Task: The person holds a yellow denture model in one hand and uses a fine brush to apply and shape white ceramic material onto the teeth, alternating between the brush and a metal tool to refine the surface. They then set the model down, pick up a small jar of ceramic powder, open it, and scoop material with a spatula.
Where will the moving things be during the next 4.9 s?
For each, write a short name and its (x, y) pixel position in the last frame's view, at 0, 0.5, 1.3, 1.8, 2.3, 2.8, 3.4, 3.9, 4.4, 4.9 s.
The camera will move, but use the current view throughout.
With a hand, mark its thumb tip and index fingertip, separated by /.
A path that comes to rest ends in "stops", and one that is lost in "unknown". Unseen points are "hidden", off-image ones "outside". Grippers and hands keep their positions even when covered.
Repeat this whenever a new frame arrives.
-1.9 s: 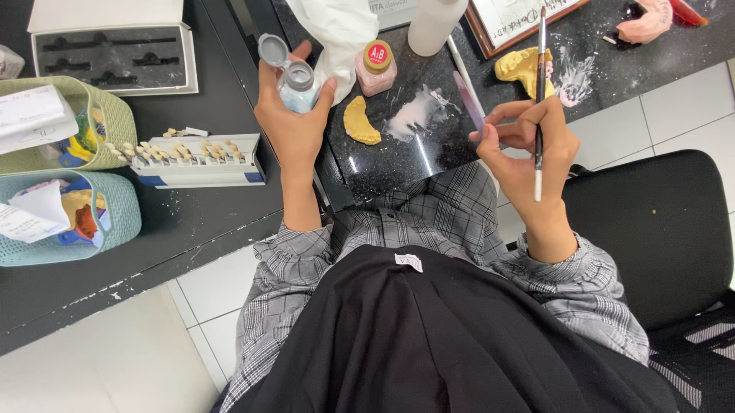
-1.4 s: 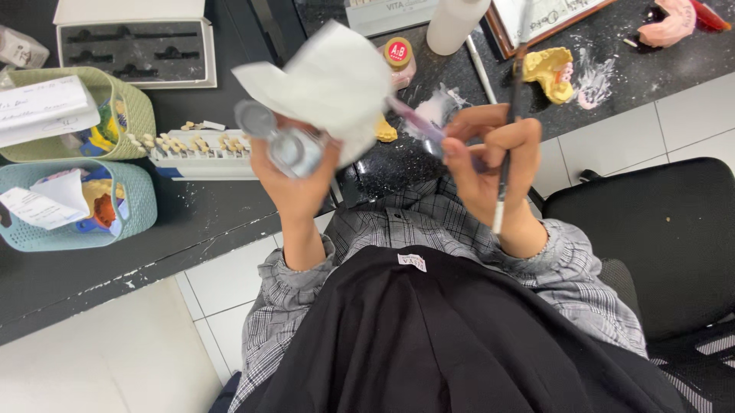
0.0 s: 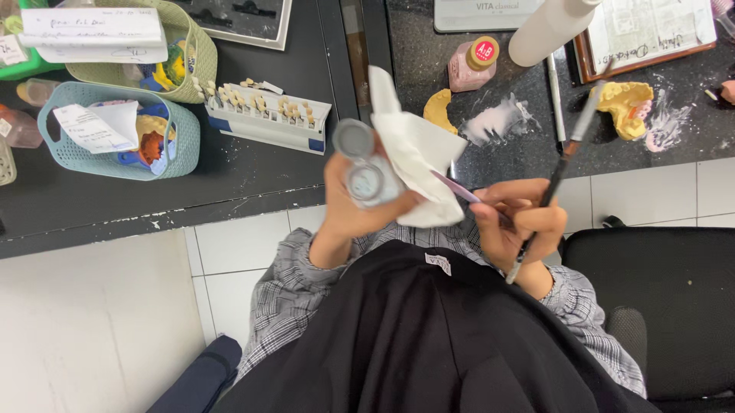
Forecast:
small powder jar with grey flip lid: (371, 181) (329, 175) (292, 134) (394, 29) (400, 40) (376, 62) (387, 147) (383, 158) (337, 189) (317, 185)
white paper tissue: (416, 151) (365, 140) (309, 80) outside outside outside stops
lilac plastic spatula: (469, 196) (436, 200) (462, 187) (522, 150) (550, 148) (580, 150) (494, 163) (477, 199) (389, 223) (371, 208)
fine black-handled brush: (555, 184) (497, 163) (537, 160) (607, 129) (646, 145) (679, 188) (611, 183) (582, 225) (445, 178) (421, 153)
left hand: (413, 198)/(390, 147) (386, 188)/(363, 129) (351, 134)/(299, 92) (431, 28)/(391, 5) (439, 46)/(405, 6) (419, 57)/(381, 29) (417, 147)/(384, 108) (407, 164)/(378, 119) (364, 196)/(334, 156) (345, 194)/(311, 154)
right hand: (482, 204)/(526, 209) (440, 205)/(470, 207) (475, 196)/(510, 195) (532, 157)/(572, 169) (549, 147)/(615, 164) (592, 160)/(651, 174) (497, 167)/(577, 183) (477, 202)/(549, 217) (384, 219)/(429, 208) (364, 197)/(404, 191)

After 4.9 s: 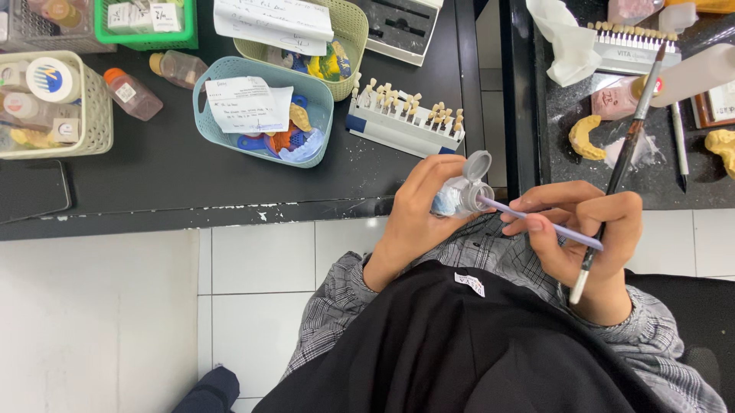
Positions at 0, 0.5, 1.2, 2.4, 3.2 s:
small powder jar with grey flip lid: (462, 198) (467, 188) (509, 195) (555, 229) (508, 209)
lilac plastic spatula: (539, 223) (542, 205) (612, 219) (652, 240) (635, 234)
fine black-handled brush: (618, 172) (600, 147) (678, 197) (709, 229) (692, 224)
left hand: (487, 210)/(468, 167) (485, 202)/(474, 157) (530, 212)/(521, 166) (574, 251)/(567, 207) (535, 223)/(514, 173)
right hand: (532, 212)/(584, 208) (539, 196)/(569, 197) (614, 218)/(641, 214) (685, 223)/(688, 239) (667, 220)/(665, 234)

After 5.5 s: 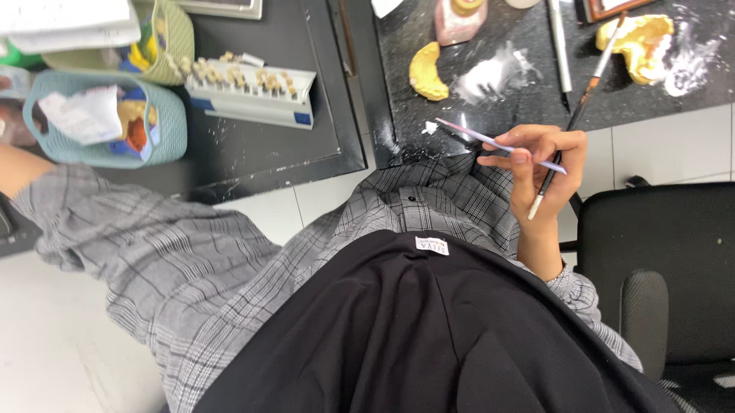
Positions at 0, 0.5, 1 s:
lilac plastic spatula: (501, 146) (510, 147) (526, 152)
fine black-handled brush: (575, 118) (591, 125) (609, 131)
right hand: (520, 144)/(541, 147) (534, 147)/(553, 151) (553, 151)/(570, 157)

